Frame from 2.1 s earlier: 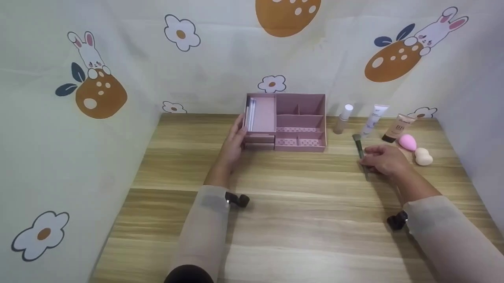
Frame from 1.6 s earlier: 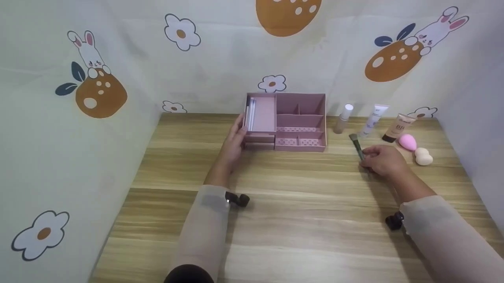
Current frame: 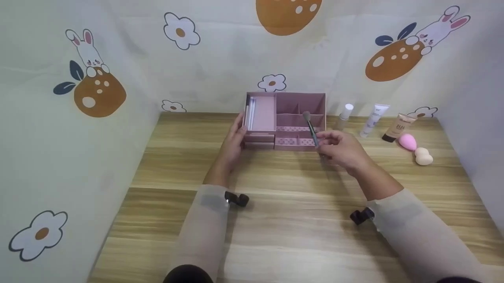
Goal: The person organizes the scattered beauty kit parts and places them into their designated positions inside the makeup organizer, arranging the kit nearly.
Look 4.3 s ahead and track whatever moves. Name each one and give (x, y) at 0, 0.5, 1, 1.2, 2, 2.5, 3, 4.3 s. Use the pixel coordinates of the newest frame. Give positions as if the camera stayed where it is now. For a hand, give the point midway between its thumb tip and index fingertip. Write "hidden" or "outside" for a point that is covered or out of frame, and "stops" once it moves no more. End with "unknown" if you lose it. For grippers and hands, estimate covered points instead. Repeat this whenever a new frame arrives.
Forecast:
green makeup brush: (315, 138) (288, 130) (272, 115) (268, 111) stops
right hand: (313, 146) (286, 134) (267, 120) (264, 114) (263, 112) (263, 115) (264, 113) (298, 116)

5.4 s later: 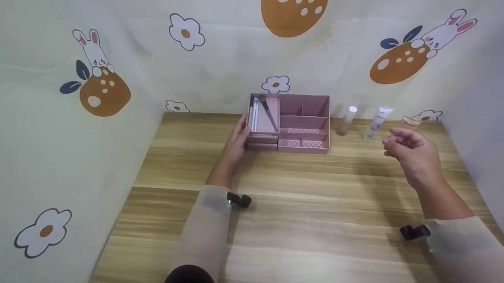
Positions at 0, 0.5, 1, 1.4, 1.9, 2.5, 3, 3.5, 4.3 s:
beige makeup sponge: (427, 160) (427, 160) (427, 160) (427, 160) (427, 161) (434, 157) (413, 156) (380, 152) (328, 146)
right hand: (382, 139) (424, 147) (435, 154) (430, 159) (421, 162) (427, 160) (408, 159) (377, 155) (330, 149)

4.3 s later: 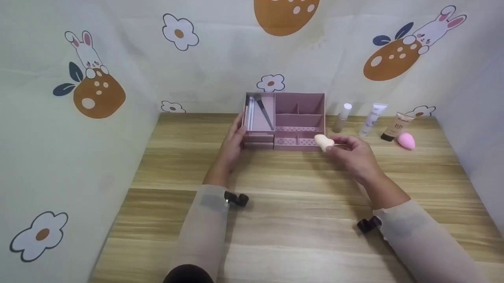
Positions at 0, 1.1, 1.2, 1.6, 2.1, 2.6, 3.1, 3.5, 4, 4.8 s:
beige makeup sponge: (324, 143) (292, 134) (289, 134) (286, 138) stops
right hand: (326, 146) (293, 137) (290, 137) (287, 140) (287, 141) (288, 139) (302, 138) (323, 142) (345, 143) (393, 142)

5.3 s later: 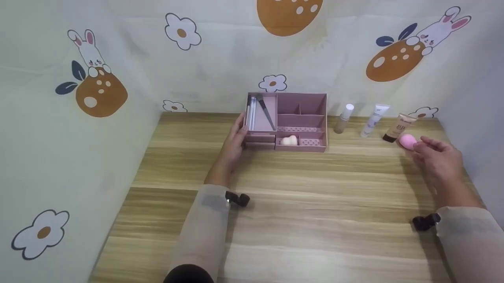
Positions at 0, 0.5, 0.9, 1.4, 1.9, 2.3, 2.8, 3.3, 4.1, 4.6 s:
pink makeup sponge: (408, 141) (408, 141) (410, 141) (412, 141) (416, 141) (403, 143) (379, 143) (353, 142) (324, 135) (312, 134)
right hand: (411, 143) (410, 141) (406, 141) (411, 141) (414, 144) (400, 147) (378, 146) (354, 144) (326, 138) (314, 137)

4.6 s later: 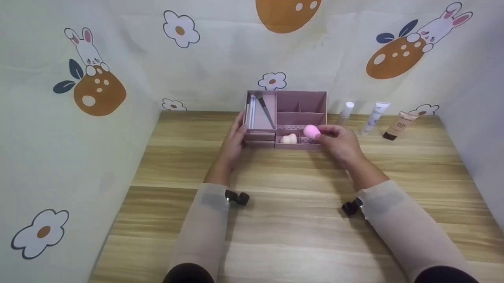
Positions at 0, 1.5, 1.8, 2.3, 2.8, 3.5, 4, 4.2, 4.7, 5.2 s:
right hand: (314, 135) (310, 139) (312, 138) (332, 133) (358, 132) (403, 119) (409, 117) (404, 118) (401, 121) (399, 122)

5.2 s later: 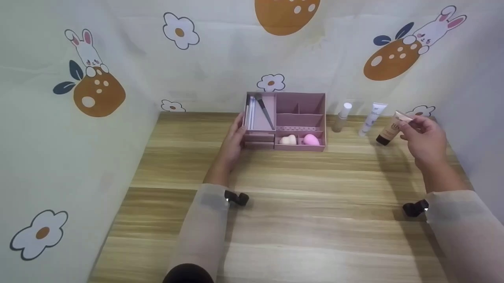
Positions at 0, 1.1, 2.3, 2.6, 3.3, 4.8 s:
tan BB cream tube: (393, 128) (356, 126) (301, 97) (292, 98) (282, 107) (282, 107)
right hand: (396, 123) (360, 119) (304, 90) (293, 90) (284, 104) (326, 114)

